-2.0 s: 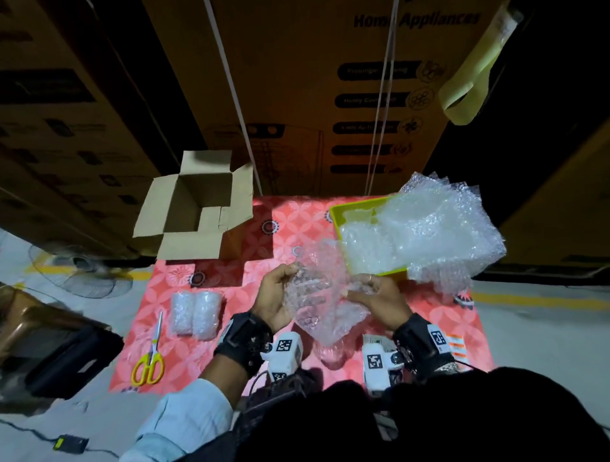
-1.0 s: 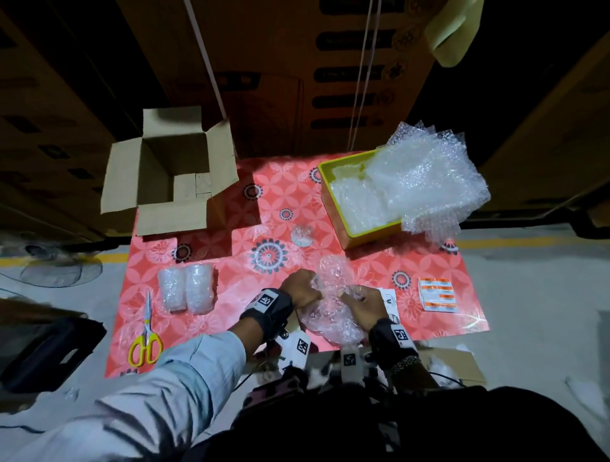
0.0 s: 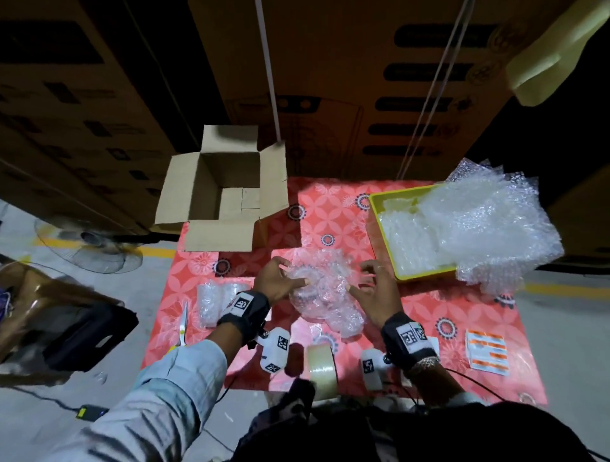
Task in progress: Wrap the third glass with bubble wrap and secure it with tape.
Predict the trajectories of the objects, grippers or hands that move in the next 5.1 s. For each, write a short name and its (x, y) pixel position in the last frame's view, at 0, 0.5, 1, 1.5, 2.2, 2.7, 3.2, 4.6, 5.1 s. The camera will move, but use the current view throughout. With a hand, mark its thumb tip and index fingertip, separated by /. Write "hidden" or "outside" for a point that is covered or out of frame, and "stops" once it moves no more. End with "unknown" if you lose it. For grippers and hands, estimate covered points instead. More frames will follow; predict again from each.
clear drinking glass: (313, 293) (326, 306) (325, 297) (322, 293) (324, 294) (330, 297) (327, 301) (333, 291) (327, 290)
left hand: (314, 282)/(291, 269) (316, 293)/(320, 291) (319, 287)/(315, 262) (311, 286)/(305, 266) (311, 293)/(317, 279) (320, 290)/(320, 273) (316, 296)/(327, 287) (322, 286)/(327, 281) (319, 288)/(313, 285)
right hand: (349, 288)/(357, 270) (338, 290)/(335, 293) (347, 297)/(339, 288) (349, 302)/(360, 288) (331, 301)/(332, 283) (344, 302)/(347, 285) (347, 304)/(336, 291) (331, 306)/(337, 297) (341, 289)/(336, 289)

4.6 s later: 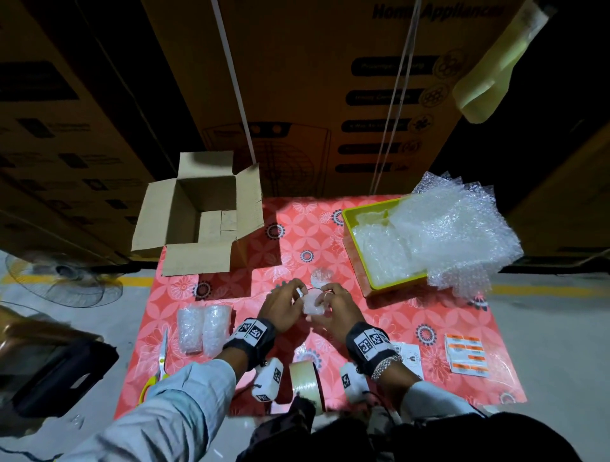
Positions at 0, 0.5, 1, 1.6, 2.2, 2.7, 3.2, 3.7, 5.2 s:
large bubble wrap sheet: (455, 231) (455, 231) (455, 231) (455, 231) (455, 231) (455, 231) (455, 231) (455, 231) (347, 299)
left hand: (301, 301)/(306, 296) (298, 303)/(293, 301) (308, 294)/(295, 300) (300, 302)/(299, 298) (295, 296)/(297, 294) (330, 293)/(330, 292) (422, 260)/(411, 254) (454, 259)/(438, 252) (318, 297)/(302, 275)
right hand: (311, 320)/(316, 311) (320, 302)/(315, 303) (325, 313)/(317, 309) (327, 316)/(319, 300) (326, 314)/(320, 306) (356, 306)/(356, 305) (472, 257)/(475, 255) (487, 246)/(495, 236) (385, 281)/(370, 262)

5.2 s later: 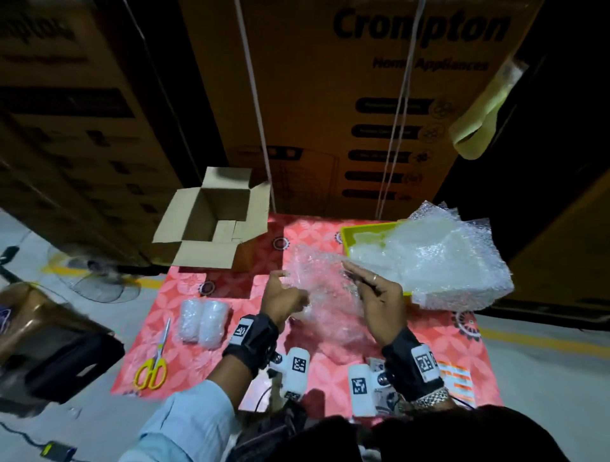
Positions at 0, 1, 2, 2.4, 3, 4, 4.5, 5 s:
clear drinking glass: (298, 308) (298, 308) (318, 304) (316, 314) (276, 324) (271, 325) (271, 324) (277, 314)
small bubble wrap sheet: (298, 307) (298, 307) (318, 302) (316, 311) (275, 323) (271, 324) hidden hidden
large bubble wrap sheet: (327, 300) (267, 321) (276, 311) (279, 308) (273, 314) (279, 302) (281, 295) (284, 291)
left hand: (303, 297)/(291, 277) (234, 301)/(237, 301) (241, 295)/(249, 286) (251, 303)/(246, 296) (223, 343)/(242, 322) (249, 337)/(248, 333) (259, 313)/(263, 311) (260, 297)/(255, 299)
right hand: (361, 285)/(348, 265) (320, 348)/(320, 326) (310, 320)/(321, 301) (307, 332)/(320, 314) (278, 343)/(283, 317) (295, 349)/(293, 329) (292, 346)/(294, 332) (301, 321)/(297, 320)

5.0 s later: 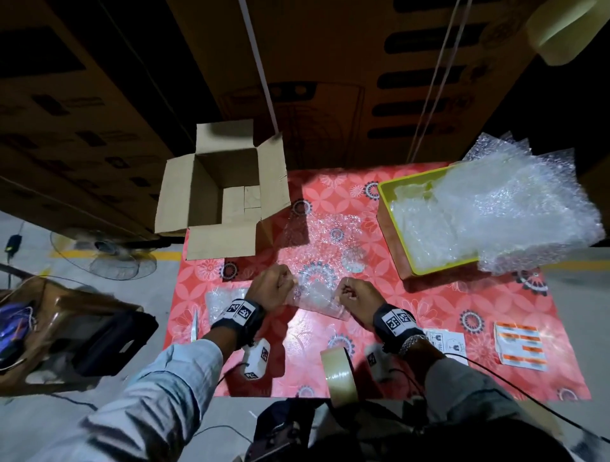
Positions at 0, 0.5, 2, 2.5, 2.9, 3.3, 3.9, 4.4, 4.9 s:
clear drinking glass: (315, 294) (324, 299) (326, 295) (326, 299) (328, 292) (323, 277) (336, 250) (331, 311) (332, 310)
large bubble wrap sheet: (319, 267) (321, 268) (321, 280) (319, 285) (328, 292) (322, 281) (326, 249) (323, 295) (325, 295)
left hand: (294, 278)/(287, 281) (301, 306)/(323, 284) (322, 308)/(320, 277) (317, 315)/(319, 285) (325, 309)/(317, 286) (315, 296)/(311, 265) (315, 269)/(328, 234) (327, 332)/(323, 299) (326, 327)/(324, 294)
right hand: (344, 299)/(340, 300) (346, 293)/(350, 284) (339, 309)/(336, 289) (331, 310)/(333, 294) (344, 301)/(337, 278) (337, 294)/(338, 253) (347, 265)/(341, 236) (343, 325)/(336, 303) (341, 324)/(338, 304)

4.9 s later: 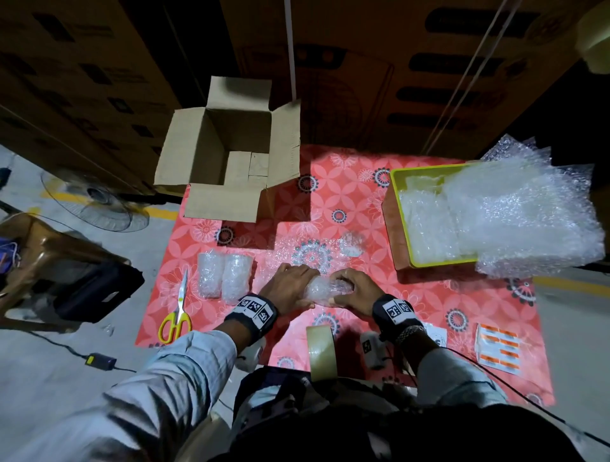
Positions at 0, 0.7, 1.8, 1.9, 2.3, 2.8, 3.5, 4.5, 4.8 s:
clear drinking glass: (323, 289) (323, 272) (318, 249) (319, 245) (314, 241) (316, 242) (335, 264) (330, 270) (331, 271)
large bubble wrap sheet: (318, 273) (323, 267) (318, 249) (319, 245) (314, 241) (310, 235) (335, 261) (330, 268) (331, 269)
left hand: (315, 305)/(317, 272) (322, 290)/(307, 264) (310, 267)/(306, 238) (309, 257)/(305, 234) (309, 241)/(303, 218) (288, 261)/(281, 239) (318, 278)/(322, 258) (303, 265)/(322, 260) (319, 264)/(321, 265)
right hand: (331, 304)/(330, 284) (338, 281)/(333, 266) (334, 259)/(333, 238) (338, 253)/(337, 238) (318, 257)/(317, 229) (318, 265)/(321, 243) (324, 289)/(331, 254) (349, 267)/(341, 267) (341, 272)/(337, 279)

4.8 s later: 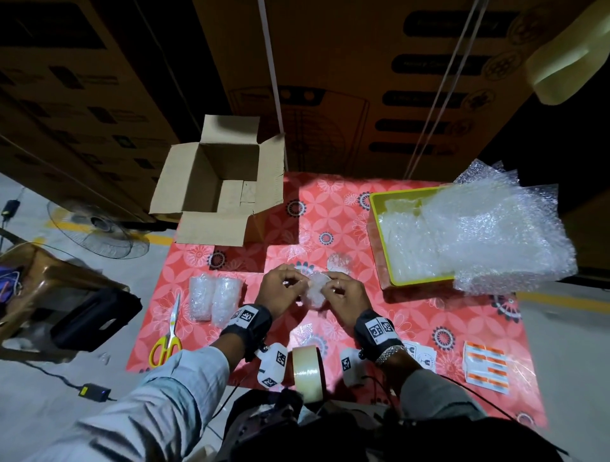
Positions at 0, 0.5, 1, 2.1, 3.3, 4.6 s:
left hand: (304, 285)/(306, 286) (305, 289)/(301, 286) (305, 290)/(299, 284) (309, 289)/(304, 284) (276, 311)/(276, 298) (298, 286)/(301, 284)
right hand: (326, 292)/(322, 300) (326, 291)/(317, 286) (322, 291)/(324, 284) (323, 293)/(322, 296) (327, 318)/(328, 307) (305, 298)/(317, 299)

